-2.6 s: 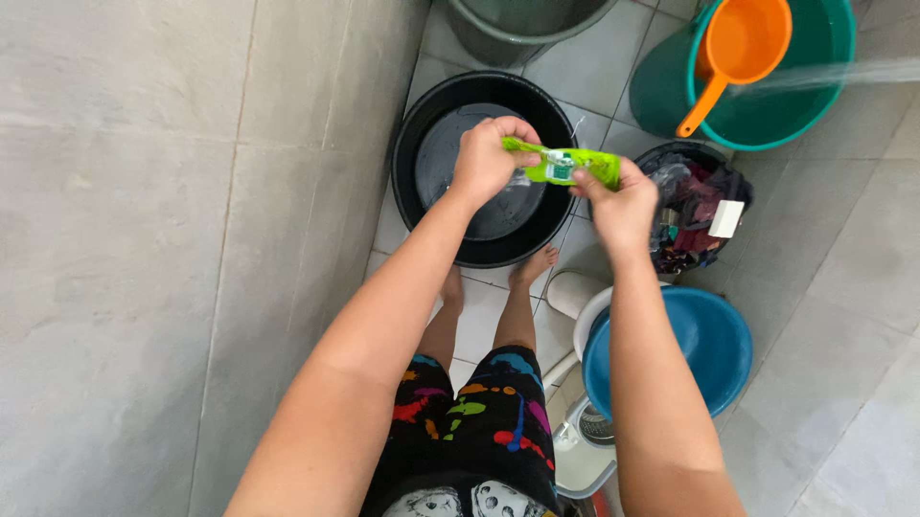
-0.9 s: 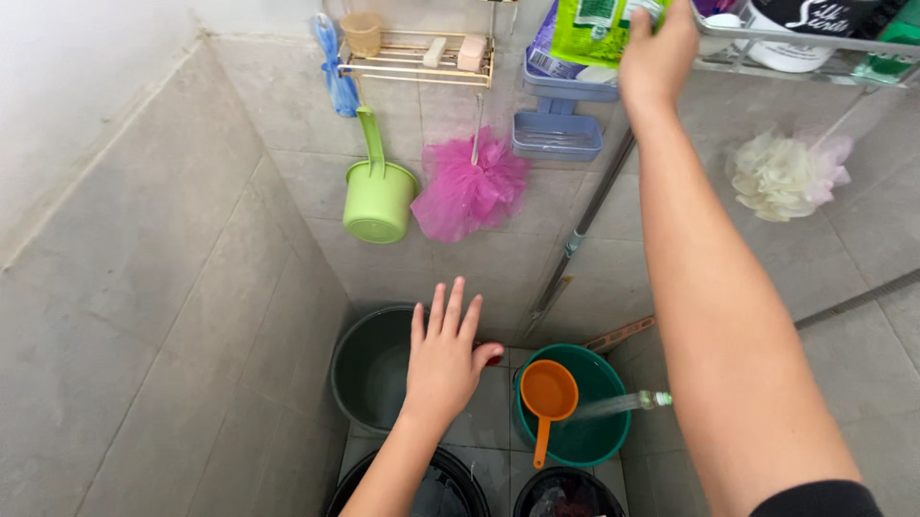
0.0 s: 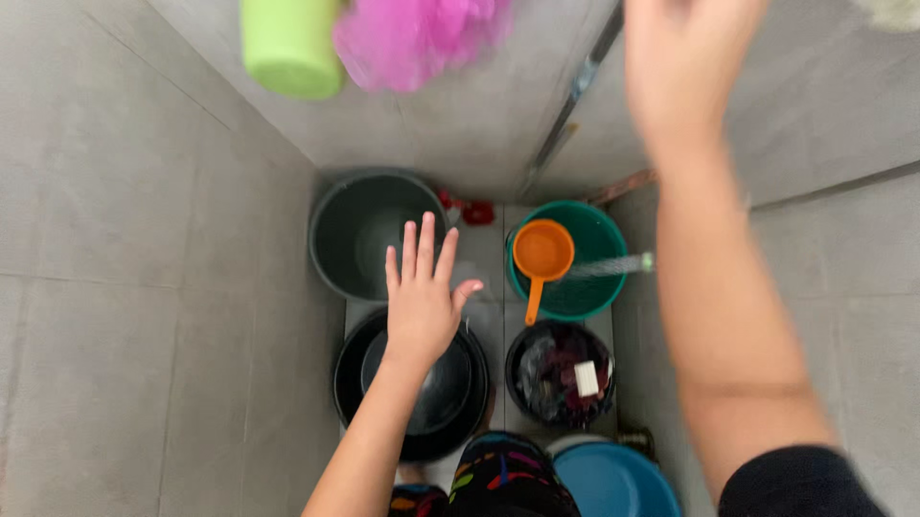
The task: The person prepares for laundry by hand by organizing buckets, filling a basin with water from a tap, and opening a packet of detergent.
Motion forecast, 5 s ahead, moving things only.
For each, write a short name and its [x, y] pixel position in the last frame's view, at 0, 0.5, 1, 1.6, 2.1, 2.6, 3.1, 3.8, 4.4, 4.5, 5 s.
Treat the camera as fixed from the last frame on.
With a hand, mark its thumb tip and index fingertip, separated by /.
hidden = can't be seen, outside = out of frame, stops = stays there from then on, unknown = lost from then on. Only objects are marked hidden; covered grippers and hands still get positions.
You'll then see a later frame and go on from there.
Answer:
orange water dipper: [542, 253] [542, 253] [541, 272] [550, 289] [535, 298] [506, 330] [479, 343] [468, 337] [554, 298] [565, 297] [543, 292]
left hand: [479, 283]/[450, 229] [480, 338]/[467, 305] [490, 342]/[480, 315] [481, 344]/[472, 318] [447, 357]/[433, 333] [424, 372]/[409, 348] unknown
right hand: outside [552, 299]/[558, 298] [540, 296]/[535, 305] [558, 318]/[575, 317] [558, 325]/[556, 328] [543, 358]/[541, 359] [516, 366]/[523, 368] [498, 371]/[506, 368] [568, 330]/[578, 331] [580, 327]/[589, 328] [561, 320]/[560, 325]

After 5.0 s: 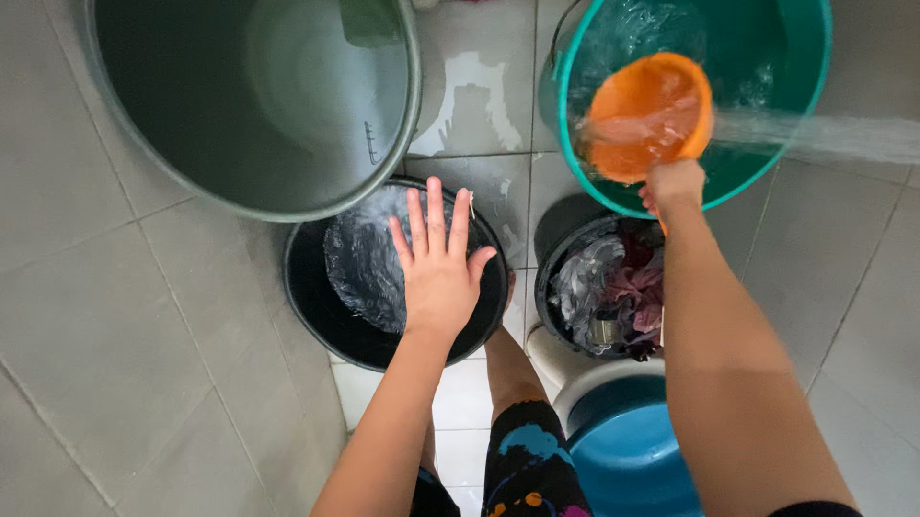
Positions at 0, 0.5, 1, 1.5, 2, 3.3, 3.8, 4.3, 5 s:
orange water dipper: [650, 121] [667, 139] [567, 229] [525, 240] [501, 263] [669, 109] [637, 189] [559, 226] [529, 250]
left hand: [491, 250]/[462, 192] [423, 271]/[378, 222] [380, 323]/[329, 279] [355, 368]/[308, 331] [391, 361]/[351, 322] [478, 264]/[451, 211] [445, 298]/[410, 249] [377, 347]/[333, 310] [393, 349]/[355, 308]
right hand: [652, 168]/[648, 177] [671, 204]/[664, 205] [599, 288]/[604, 288] [522, 305]/[546, 309] [524, 323]/[534, 314] [669, 164]/[662, 172] [657, 254]/[650, 252] [561, 289]/[585, 297] [526, 312]/[541, 307]

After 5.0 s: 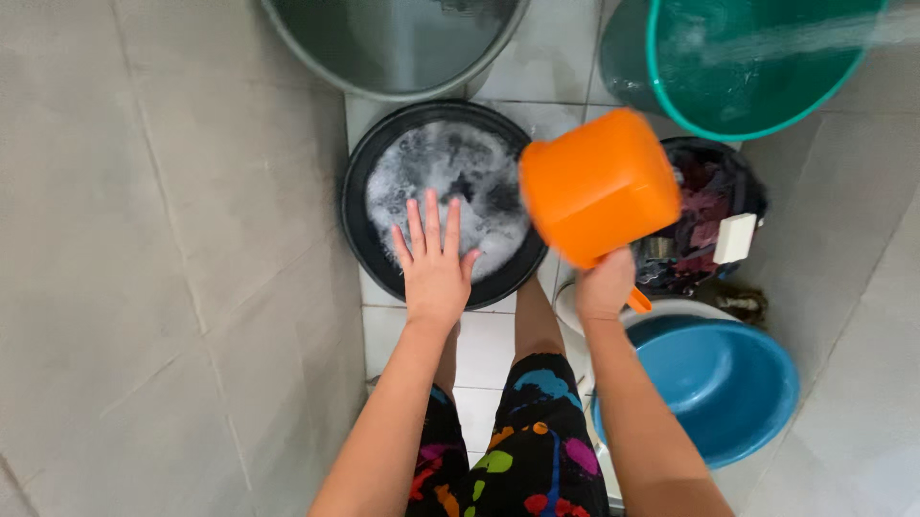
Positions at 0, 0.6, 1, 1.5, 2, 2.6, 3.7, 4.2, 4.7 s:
orange water dipper: [601, 188] [742, 88] [686, 71] [752, 79] [644, 163] [564, 189] [679, 105] [717, 94] [663, 164]
left hand: [476, 253]/[454, 201] [546, 184]/[538, 130] [547, 168]/[530, 120] [505, 190]/[481, 141] unknown
right hand: [589, 251]/[606, 244] [721, 134]/[739, 129] [690, 111]/[686, 120] [748, 144]/[740, 148] [657, 220]/[664, 227] [551, 256]/[567, 254] [670, 137]/[686, 135] [722, 145]/[717, 152] [684, 221]/[680, 225]

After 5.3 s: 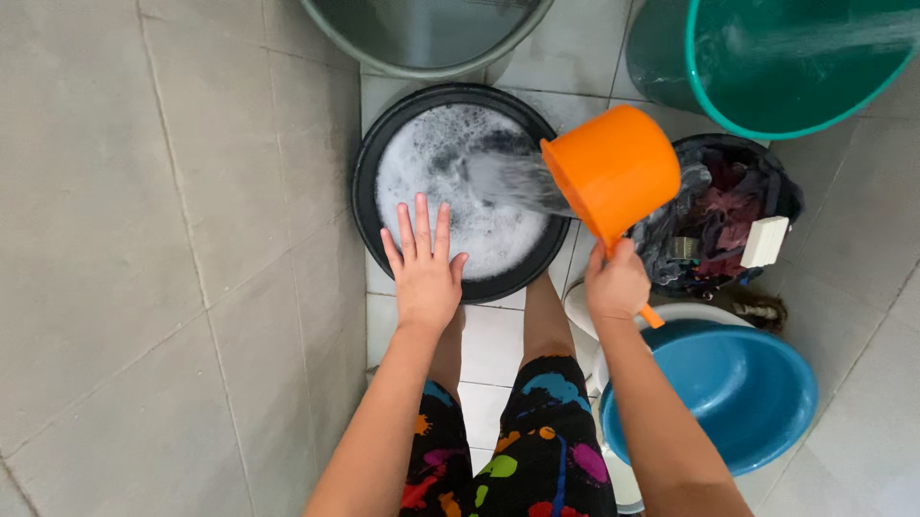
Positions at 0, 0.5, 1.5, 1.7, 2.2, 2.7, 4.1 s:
orange water dipper: [614, 174] [605, 179] [749, 44] [781, 69] [667, 122] [593, 156] [808, 58]
left hand: [465, 256]/[443, 204] [473, 247]/[455, 196] [554, 167]/[545, 109] [550, 170]/[542, 110] [537, 191]/[527, 133] [530, 201]/[521, 144] [632, 240]/[650, 187]
right hand: [600, 243]/[616, 251] [603, 250]/[614, 242] [734, 106]/[731, 116] [755, 155]/[752, 162] [652, 205]/[672, 214] [601, 230]/[611, 221] [712, 234]/[763, 233]

